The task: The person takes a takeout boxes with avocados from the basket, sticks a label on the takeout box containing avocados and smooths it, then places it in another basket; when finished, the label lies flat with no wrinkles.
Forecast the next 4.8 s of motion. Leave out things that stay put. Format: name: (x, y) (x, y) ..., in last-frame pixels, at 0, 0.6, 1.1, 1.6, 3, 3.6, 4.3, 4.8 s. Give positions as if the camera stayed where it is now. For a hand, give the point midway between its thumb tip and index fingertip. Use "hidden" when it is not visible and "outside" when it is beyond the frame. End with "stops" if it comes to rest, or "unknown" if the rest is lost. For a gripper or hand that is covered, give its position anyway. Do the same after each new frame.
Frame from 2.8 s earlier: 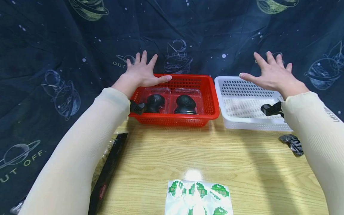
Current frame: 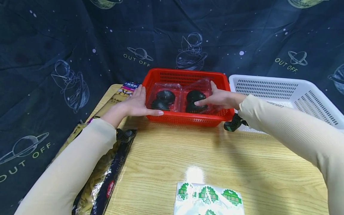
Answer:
clear plastic takeout box with two avocados: (197, 97) (203, 96) (208, 76) (219, 121) (215, 153) stops
right hand: (197, 92) (201, 87) (214, 70) (234, 113) (226, 148) (226, 148) (227, 148) (227, 132)

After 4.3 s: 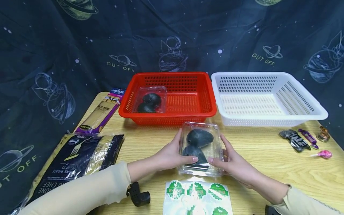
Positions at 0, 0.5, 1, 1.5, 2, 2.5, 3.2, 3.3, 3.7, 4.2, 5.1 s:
round green and white label: (175, 190) (175, 190) (175, 190) (175, 190) (175, 190) (175, 190) (175, 190) (175, 190) (175, 190) (175, 190) (184, 190)
white backing sheet with green labels: (197, 201) (197, 201) (197, 201) (197, 201) (197, 201) (197, 201) (197, 201) (197, 201) (195, 203) (199, 205) (206, 207)
left hand: (184, 140) (185, 136) (183, 135) (183, 148) (180, 144) (180, 144) (167, 160) (167, 171) (172, 187) (173, 190) (175, 190)
right hand: (210, 144) (210, 128) (207, 130) (213, 133) (210, 145) (210, 145) (207, 158) (200, 171) (187, 193) (186, 191) (178, 184)

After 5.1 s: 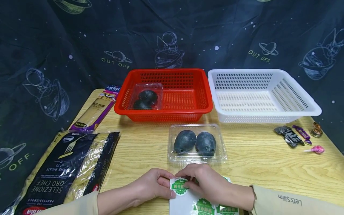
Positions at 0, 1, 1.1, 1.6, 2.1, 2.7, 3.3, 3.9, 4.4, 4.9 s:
round green and white label: (180, 186) (203, 136) (203, 135) (196, 138) (195, 138) (194, 139) (192, 139) hidden hidden (194, 139)
left hand: (172, 187) (168, 182) (166, 177) (179, 140) unknown
right hand: (174, 181) (194, 134) (195, 131) (188, 133) (187, 135) (186, 136) (188, 141) (180, 155) (182, 153) (187, 151)

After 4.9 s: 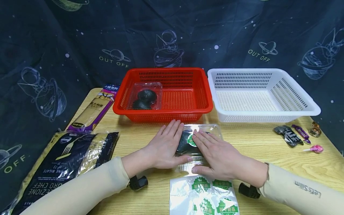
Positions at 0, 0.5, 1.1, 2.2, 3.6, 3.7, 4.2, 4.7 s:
right hand: (187, 152) (194, 154) (189, 160) (186, 157) (197, 151) (195, 152) (185, 158) (199, 155)

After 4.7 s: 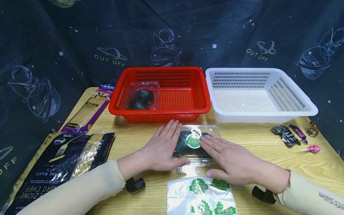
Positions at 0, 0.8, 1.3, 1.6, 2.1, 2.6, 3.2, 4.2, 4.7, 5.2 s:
right hand: (197, 157) (177, 155) (175, 158) (188, 158) (197, 155) (185, 153) (201, 144) (209, 135) (209, 136) (208, 130)

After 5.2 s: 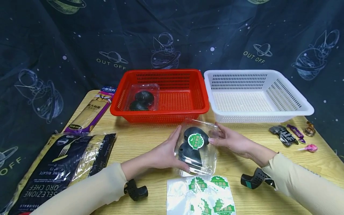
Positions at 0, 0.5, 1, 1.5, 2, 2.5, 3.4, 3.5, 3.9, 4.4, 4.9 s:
clear plastic takeout box with two avocados: (196, 146) (199, 146) (201, 147) (200, 145) (204, 145) (209, 145) (233, 149) (243, 143) (253, 88) (236, 96) (232, 98)
round green and white label: (196, 141) (197, 141) (197, 141) (197, 140) (202, 140) (207, 140) (230, 140) (240, 133) (250, 81) (229, 91) (226, 96)
left hand: (181, 145) (184, 145) (185, 147) (185, 146) (188, 131) (208, 106) unknown
right hand: (207, 130) (206, 135) (205, 137) (206, 131) (211, 131) (215, 131) (239, 128) (249, 121) (261, 75) (234, 80) (230, 88)

